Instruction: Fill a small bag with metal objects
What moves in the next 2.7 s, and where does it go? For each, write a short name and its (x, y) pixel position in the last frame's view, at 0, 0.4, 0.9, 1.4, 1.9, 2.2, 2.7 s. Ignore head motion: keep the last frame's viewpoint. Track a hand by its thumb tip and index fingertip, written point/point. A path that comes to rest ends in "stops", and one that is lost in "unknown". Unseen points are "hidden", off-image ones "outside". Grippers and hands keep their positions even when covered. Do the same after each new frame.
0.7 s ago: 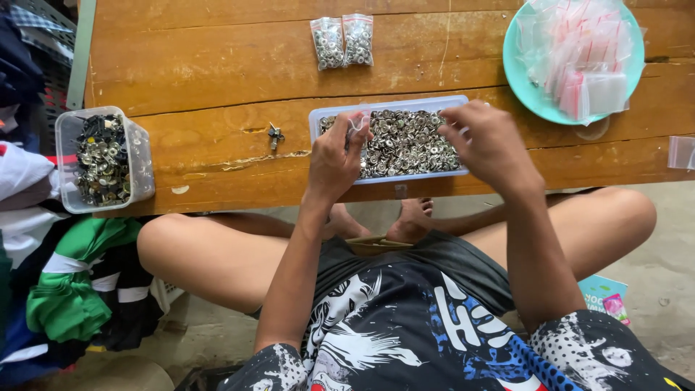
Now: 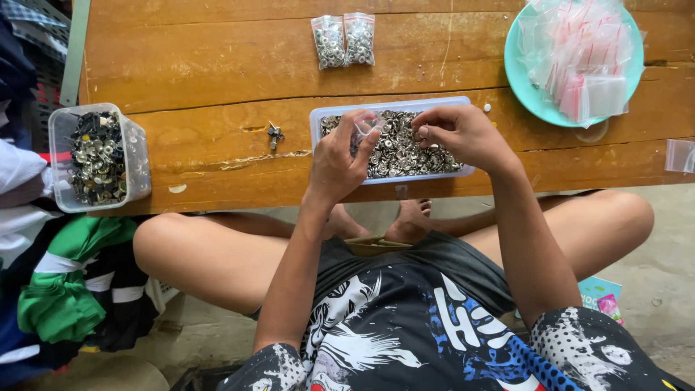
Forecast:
small clear zip bag: (366, 128) (369, 130) (374, 132) (378, 144) (378, 142) (379, 139) (365, 128)
pinch of silver metal snaps: (420, 136) (418, 131) (420, 120) (398, 131) hidden hidden hidden
left hand: (376, 133)/(374, 114) (381, 135)/(378, 116) (384, 141)/(381, 122) (389, 152)/(386, 137) (390, 152)/(386, 136) (389, 154)/(387, 132) (377, 136)/(373, 116)
right hand: (421, 130)/(413, 122) (416, 125)/(411, 118) (430, 123)/(413, 108) (412, 130)/(386, 120) (399, 128)/(384, 129) (399, 120)/(385, 112) (402, 152)/(398, 149)

